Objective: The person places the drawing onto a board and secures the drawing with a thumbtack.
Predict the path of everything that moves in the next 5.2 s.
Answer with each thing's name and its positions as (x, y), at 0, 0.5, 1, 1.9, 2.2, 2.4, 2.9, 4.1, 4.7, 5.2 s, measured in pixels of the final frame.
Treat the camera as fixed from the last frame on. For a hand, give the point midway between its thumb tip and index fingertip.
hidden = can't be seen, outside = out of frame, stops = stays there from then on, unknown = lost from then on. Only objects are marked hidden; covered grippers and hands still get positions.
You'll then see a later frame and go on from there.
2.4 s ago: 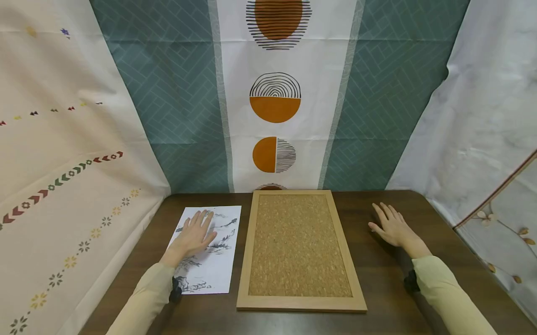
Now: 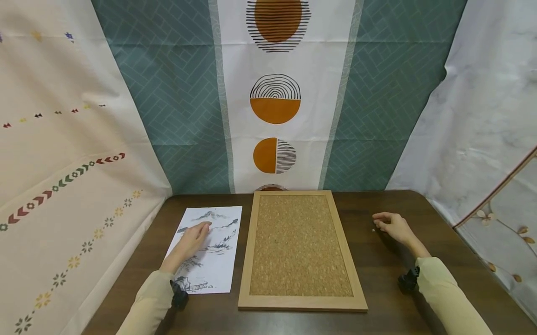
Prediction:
ink landscape drawing on white paper: (206, 248) (206, 248) (206, 248) (206, 248) (206, 248) (205, 248) (205, 248) (202, 244) (203, 234) (212, 234)
small metal thumbtack: (373, 230) (373, 230) (373, 230) (373, 229) (375, 229) (375, 229) (374, 227) (373, 223) (371, 219) (368, 217)
left hand: (206, 224) (198, 225) (186, 227) (169, 238) (169, 240) (171, 242) (171, 245) (165, 237) (169, 234) (181, 233)

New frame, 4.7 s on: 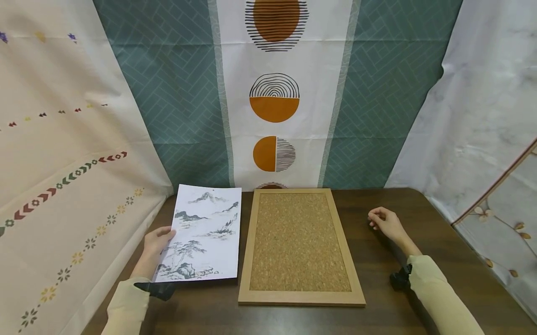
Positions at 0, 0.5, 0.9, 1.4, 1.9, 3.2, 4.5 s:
ink landscape drawing on white paper: (204, 232) (213, 231) (223, 230) (232, 229) (245, 231) (275, 233) (291, 239)
small metal thumbtack: (369, 216) (366, 214) (362, 214) (358, 213) (353, 212) (345, 208) (336, 202)
left hand: (170, 231) (182, 231) (191, 229) (201, 230) (213, 228) (239, 230) (257, 230)
right hand: (368, 215) (365, 214) (360, 214) (356, 214) (351, 212) (343, 208) (334, 203)

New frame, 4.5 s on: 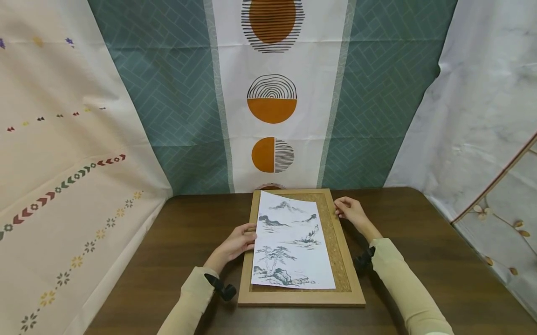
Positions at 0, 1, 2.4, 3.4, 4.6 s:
small metal thumbtack: (335, 202) (324, 200) (307, 202) (297, 204) (294, 203)
left hand: (256, 231) (260, 229) (265, 242) stops
right hand: (333, 203) (323, 200) (305, 200) (295, 203) (294, 204)

